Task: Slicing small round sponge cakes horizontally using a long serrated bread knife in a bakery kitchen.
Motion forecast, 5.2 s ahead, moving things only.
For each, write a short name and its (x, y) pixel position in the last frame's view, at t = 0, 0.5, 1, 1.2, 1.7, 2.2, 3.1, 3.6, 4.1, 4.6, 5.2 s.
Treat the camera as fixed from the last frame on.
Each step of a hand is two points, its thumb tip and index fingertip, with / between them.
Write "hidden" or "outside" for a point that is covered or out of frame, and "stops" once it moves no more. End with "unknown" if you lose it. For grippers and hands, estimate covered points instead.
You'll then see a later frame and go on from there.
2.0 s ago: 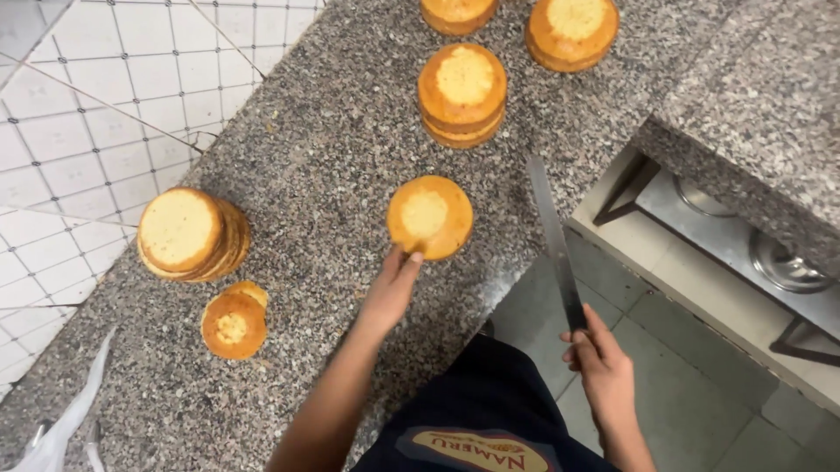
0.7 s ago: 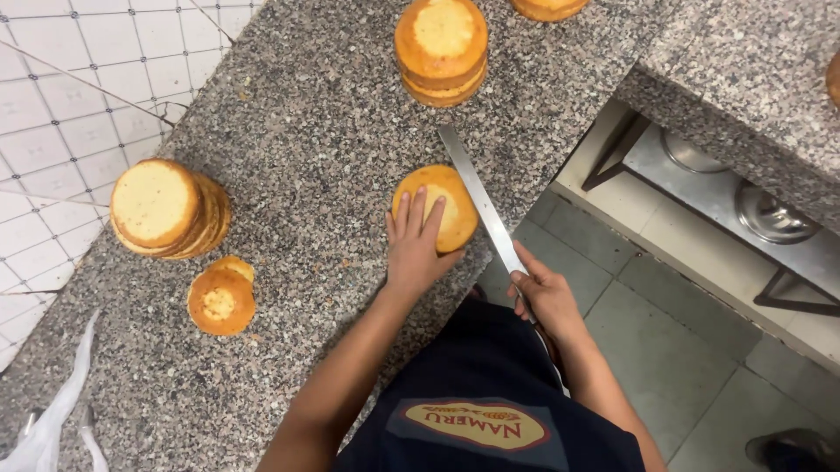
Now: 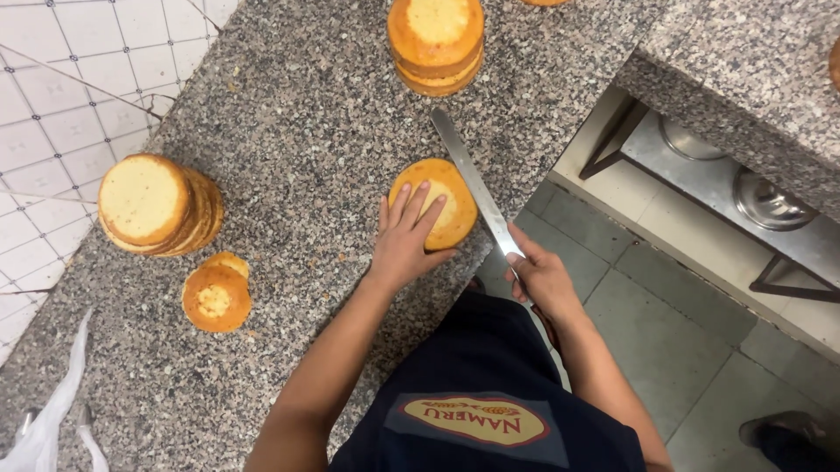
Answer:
long serrated bread knife: (492, 216) (489, 227) (492, 257) (469, 231) (469, 262) (466, 271) (455, 259) (511, 236) (481, 238) (475, 238) (478, 229)
round sponge cake: (432, 205) (432, 203) (434, 202) (432, 202) (428, 203) (432, 200) (430, 199) (430, 209) (400, 230) (407, 225) (413, 224)
left hand: (453, 256)/(442, 198) (454, 255)/(443, 199) (455, 252)/(442, 199) (455, 252)/(440, 198) (455, 251)/(436, 198) (449, 248)/(433, 199) (167, 292)/(163, 270) (459, 188)/(451, 161) (406, 210)/(384, 193) (428, 281)/(414, 220) (425, 277)/(426, 216)
right hand: (510, 259)/(507, 228) (510, 268)/(507, 239) (513, 301)/(510, 272) (489, 272)/(485, 241) (492, 299)/(487, 267) (493, 304)/(483, 273) (498, 308)/(487, 277) (522, 282)/(522, 248) (502, 282)/(500, 253) (497, 278)/(491, 249) (500, 270)/(495, 239)

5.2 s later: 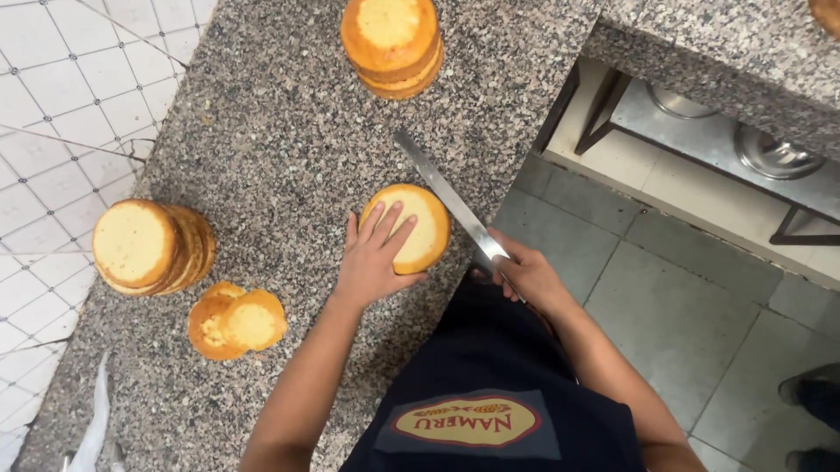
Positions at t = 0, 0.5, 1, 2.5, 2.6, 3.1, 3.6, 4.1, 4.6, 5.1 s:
long serrated bread knife: (470, 223) (467, 219) (479, 234) (463, 225) (452, 212) (460, 241) (473, 267) (456, 218) (445, 228) (472, 233)
round sponge cake: (404, 228) (406, 227) (406, 226) (401, 221) (394, 217) (392, 220) (400, 220) (390, 210) (391, 207) (404, 210)
left hand: (423, 280)/(413, 219) (425, 278)/(415, 218) (426, 275)/(415, 219) (444, 288)/(411, 227) (424, 274)/(404, 215) (422, 264)/(405, 212) (441, 261)/(405, 211) (415, 259)/(399, 202) (419, 255)/(402, 200) (453, 276)/(413, 217)
right hand: (497, 261)/(489, 231) (494, 258)/(488, 229) (511, 272)/(502, 245) (490, 262)/(482, 234) (482, 250)/(473, 223) (489, 273)/(478, 246) (504, 305)/(495, 277) (485, 258)/(477, 229) (471, 258)/(461, 231) (499, 273)/(492, 247)

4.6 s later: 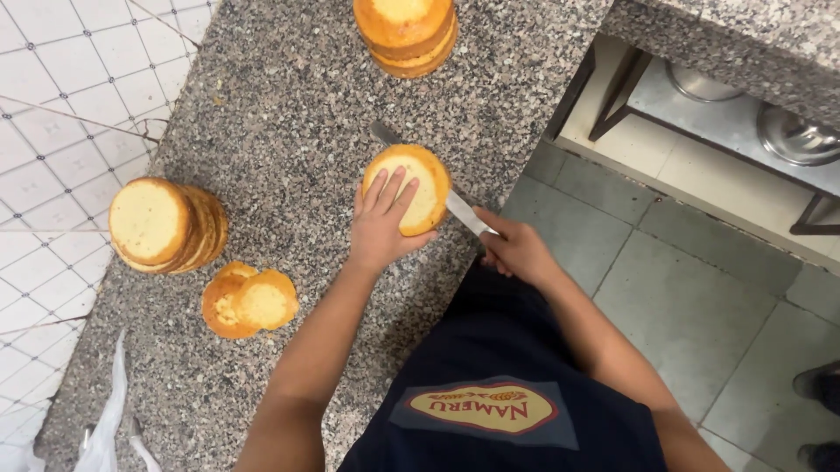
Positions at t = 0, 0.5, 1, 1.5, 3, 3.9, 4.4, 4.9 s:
long serrated bread knife: (461, 210) (488, 215) (487, 218) (465, 223) (444, 255) (525, 202) (489, 201) (476, 208)
round sponge cake: (406, 190) (418, 192) (404, 183) (405, 180) (437, 177) (437, 177) (409, 209) (407, 213)
golden-rimmed sponge cake layer: hidden hidden hidden hidden (430, 174) (302, 109) stops
left hand: (434, 238)/(417, 182) (469, 258)/(428, 199) (425, 233)/(413, 175) (431, 226)/(414, 170) (425, 173)/(381, 144) (434, 146)/(423, 117) (398, 176)/(381, 171) (430, 267)/(415, 208)
right hand: (487, 241)/(477, 214) (517, 255)/(508, 229) (520, 260)/(510, 232) (489, 253)/(480, 225) (481, 281)/(463, 253) (539, 247)/(537, 213) (515, 246)/(511, 215) (501, 242)/(494, 214)

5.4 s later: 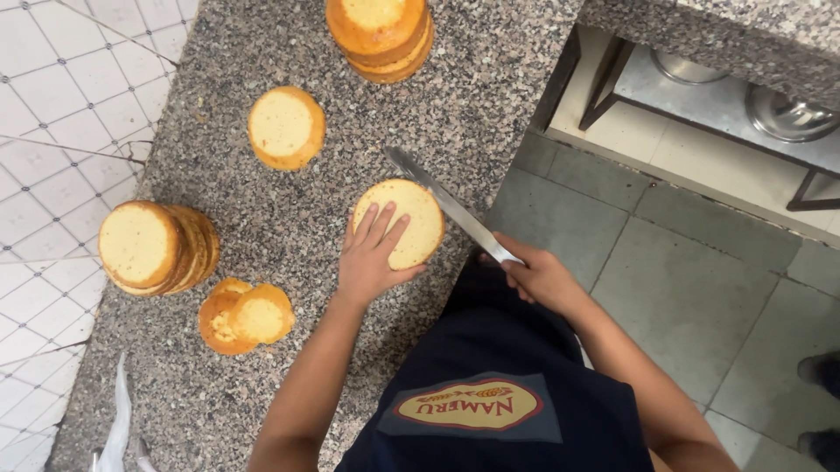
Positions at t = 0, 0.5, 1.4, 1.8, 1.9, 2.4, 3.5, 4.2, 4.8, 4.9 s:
long serrated bread knife: (472, 228) (457, 226) (478, 245) (471, 253) (478, 255) (459, 217) (460, 211) (449, 227) (461, 210) (455, 202)
round sponge cake: (399, 224) (392, 219) (396, 220) (398, 215) (404, 217) (391, 214) (391, 214) (392, 204) (387, 200) (384, 196)
left hand: (423, 269)/(406, 218) (424, 256)/(398, 212) (427, 261)/(409, 212) (433, 251)/(408, 205) (447, 254)/(414, 207) (419, 259)/(398, 205) (431, 266)/(403, 212) (420, 246)/(398, 197) (445, 270)/(409, 210) (419, 253)/(391, 195)
right hand: (505, 262)/(493, 233) (489, 261)/(477, 231) (512, 278)/(500, 252) (501, 282)/(487, 252) (510, 288)/(497, 260) (496, 252)/(482, 225) (490, 242)/(478, 215) (478, 254)/(464, 228) (493, 244)/(480, 213) (484, 235)/(473, 205)

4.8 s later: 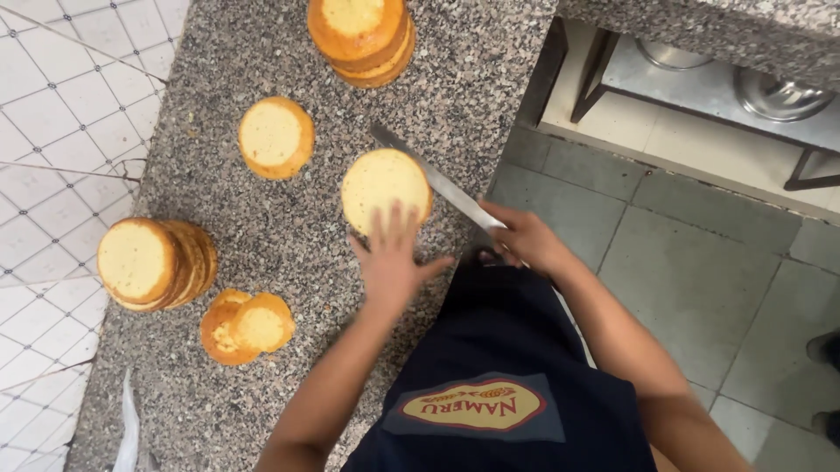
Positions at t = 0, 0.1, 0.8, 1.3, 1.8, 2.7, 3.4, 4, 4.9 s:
long serrated bread knife: (461, 199) (455, 192) (445, 219) (465, 227) (452, 247) (470, 222) (534, 159) (533, 145) (454, 181)
round sponge cake: (386, 194) (382, 191) (385, 183) (422, 184) (418, 185) (425, 179) (425, 179) (427, 178) (165, 263)
golden-rimmed sponge cake layer: (276, 136) (276, 136) (276, 136) (276, 136) (276, 136) (290, 125) (417, 177) (425, 174) (143, 279)
left hand: (449, 261)/(408, 203) (422, 246)/(389, 190) (414, 231)/(385, 177) (471, 266)/(431, 207) (428, 230)/(380, 193) (281, 126)/(252, 121) (395, 176)/(375, 159) (414, 175)/(403, 158) (122, 311)/(130, 284)
right hand: (495, 232)/(480, 202) (486, 223)/(472, 194) (470, 240)/(455, 214) (491, 250)/(478, 222) (487, 271)/(471, 243) (519, 260)/(494, 227) (569, 218)/(570, 183) (559, 195)/(559, 158) (493, 216)/(481, 184)

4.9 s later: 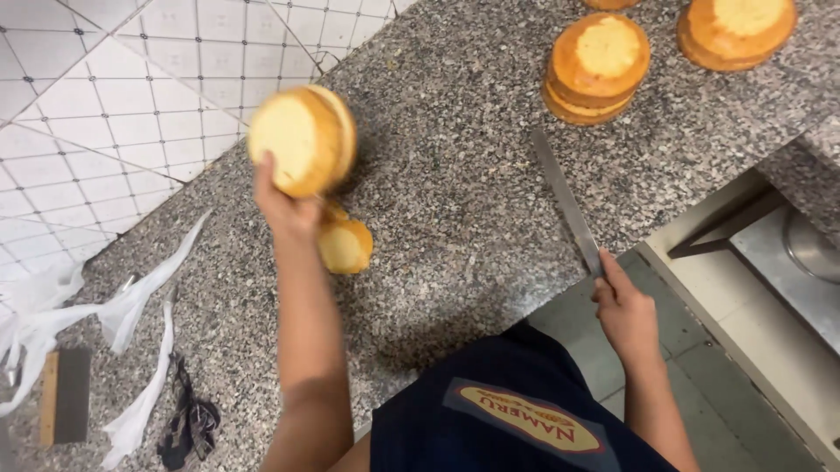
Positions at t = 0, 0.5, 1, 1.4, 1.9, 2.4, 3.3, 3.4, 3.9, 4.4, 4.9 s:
long serrated bread knife: (580, 232) (563, 234) (502, 258) (471, 262) (485, 282) (452, 287) (377, 273) (378, 274) (402, 273) (427, 267) (402, 270)
round sponge cake: (312, 142) (289, 132) stops
golden-rimmed sponge cake layer: (294, 142) (280, 123) stops
left hand: (267, 154)/(277, 138) (266, 151)/(219, 148) (446, 254)/(444, 250) (469, 268)/(461, 243) (351, 212)/(353, 205) (362, 245)/(378, 244) (324, 254)/(390, 226) (327, 257)/(393, 232) (347, 262)/(404, 250) (343, 275)/(405, 259) (366, 306)/(405, 256)
right hand: (596, 281)/(602, 250) (584, 275)/(588, 244) (531, 296)/(518, 262) (494, 308)/(486, 274) (504, 340)/(505, 307) (483, 331)/(480, 299) (414, 312)/(428, 325) (416, 309)/(435, 317) (435, 298)/(454, 304) (464, 283)/(483, 294) (432, 302)/(453, 311)

